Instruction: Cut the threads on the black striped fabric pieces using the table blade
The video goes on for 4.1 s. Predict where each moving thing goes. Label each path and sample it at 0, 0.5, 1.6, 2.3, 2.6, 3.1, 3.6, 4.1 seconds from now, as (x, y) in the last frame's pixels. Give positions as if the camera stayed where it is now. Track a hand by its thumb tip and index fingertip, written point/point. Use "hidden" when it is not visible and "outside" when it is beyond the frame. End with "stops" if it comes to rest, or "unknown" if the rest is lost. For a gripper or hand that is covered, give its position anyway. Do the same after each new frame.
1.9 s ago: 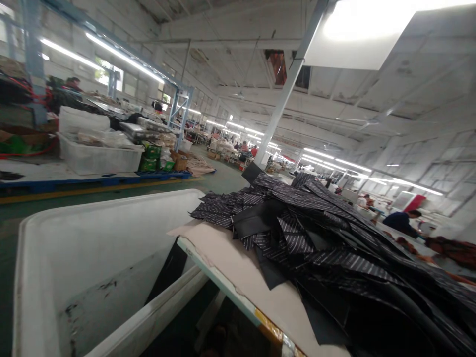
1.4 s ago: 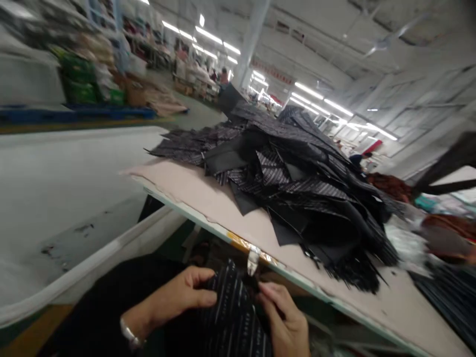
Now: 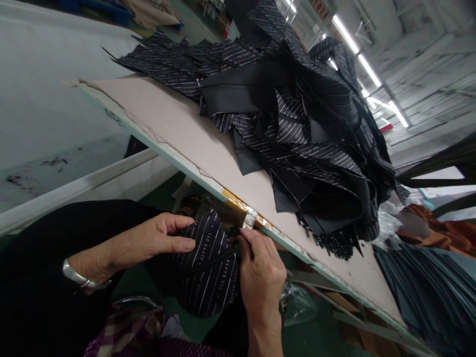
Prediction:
black striped fabric piece: (207, 264) (214, 264) (236, 272) (232, 276) (233, 276) (234, 266) (236, 258) (237, 252)
left hand: (200, 246)/(212, 239) (204, 245)/(215, 240) (245, 264)/(233, 267) (238, 274)/(229, 280) (240, 272)/(230, 277) (247, 272)/(239, 264) (246, 243)/(234, 249) (248, 242)/(237, 258)
right hand: (248, 238)/(240, 233) (263, 245)/(266, 229) (256, 276)/(265, 260) (236, 279)/(239, 269) (239, 274)/(238, 278) (248, 265)/(251, 263) (247, 261)/(245, 259) (248, 250)/(240, 268)

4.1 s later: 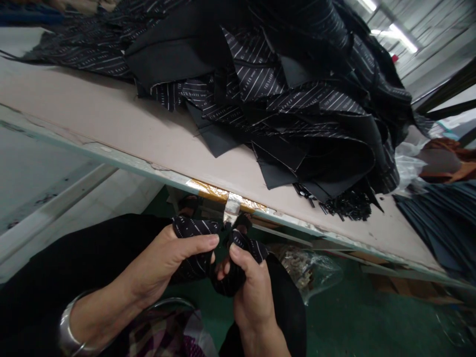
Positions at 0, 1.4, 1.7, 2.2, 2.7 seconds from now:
black striped fabric piece: (216, 252) (221, 239) (221, 238) (219, 237) (230, 223)
left hand: (224, 238)/(214, 260) (229, 236)/(223, 249) (231, 233)/(224, 249) (217, 247)/(218, 242) (228, 209)/(224, 213)
right hand: (232, 245)/(226, 269) (234, 237)/(229, 262) (234, 235)/(228, 257) (230, 239)/(225, 231) (247, 206)/(244, 204)

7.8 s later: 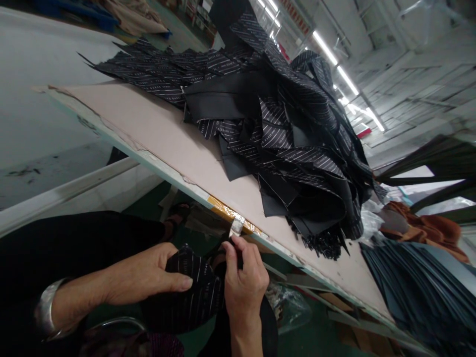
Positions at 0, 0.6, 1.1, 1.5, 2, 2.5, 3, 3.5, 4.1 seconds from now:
black striped fabric piece: (190, 288) (212, 291) (221, 297) (208, 284) (219, 267) (222, 259) (224, 255) stops
left hand: (198, 285)/(190, 301) (211, 290)/(210, 292) (231, 294)/(221, 291) (233, 268)/(214, 277) (232, 259)/(220, 262) (236, 246)/(226, 260) (235, 245)/(226, 255) stops
right hand: (232, 244)/(228, 240) (229, 297)/(240, 260) (227, 297)/(228, 286) (223, 294)/(220, 294) (226, 281)/(228, 281) (233, 257)/(229, 271) (231, 257)/(229, 271) (232, 255)/(230, 268) (232, 253)/(230, 265)

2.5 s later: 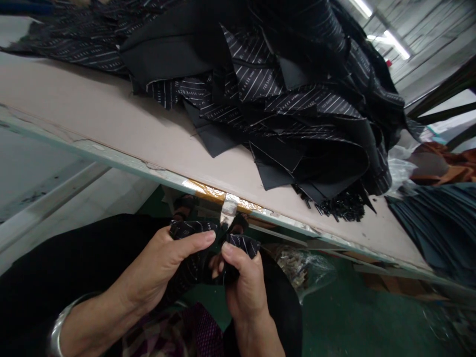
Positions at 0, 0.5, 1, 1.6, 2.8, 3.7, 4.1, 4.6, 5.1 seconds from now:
black striped fabric piece: (210, 252) (214, 245) (215, 246) (213, 244) (215, 243) (215, 243) (216, 242) (220, 238) (229, 217)
left hand: (223, 234)/(216, 251) (223, 233)/(218, 244) (225, 233)/(219, 243) (226, 232)/(220, 245) (228, 232)/(221, 242) (226, 231)/(221, 238) (226, 228)/(222, 231) (218, 227)/(214, 233) (256, 166)/(251, 173)
right hand: (225, 246)/(224, 263) (224, 246)/(224, 262) (224, 245)/(224, 259) (224, 241)/(223, 255) (226, 242)/(226, 257) (224, 241)/(225, 251) (225, 235)/(224, 242) (230, 239)/(227, 245) (257, 183)/(258, 189)

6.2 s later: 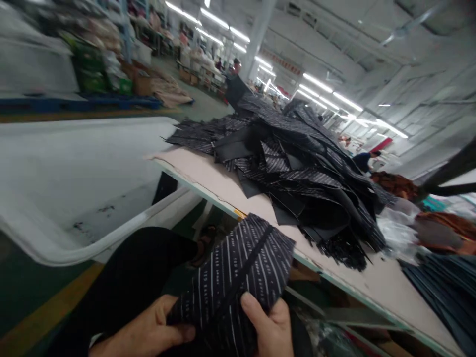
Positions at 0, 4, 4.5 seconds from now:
right hand: (242, 294)/(241, 293) (308, 245)/(304, 248) (301, 242)/(297, 241)

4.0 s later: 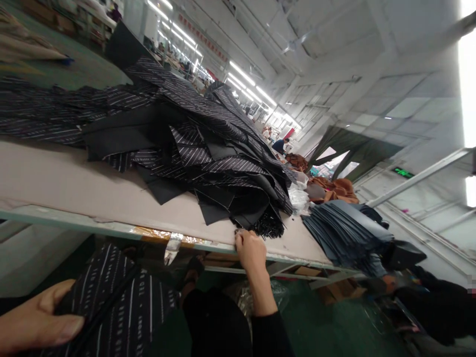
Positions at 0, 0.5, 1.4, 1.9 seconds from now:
right hand: (241, 237)/(239, 240) (234, 237)/(231, 236) (215, 254)/(214, 251) (163, 273)/(162, 270)

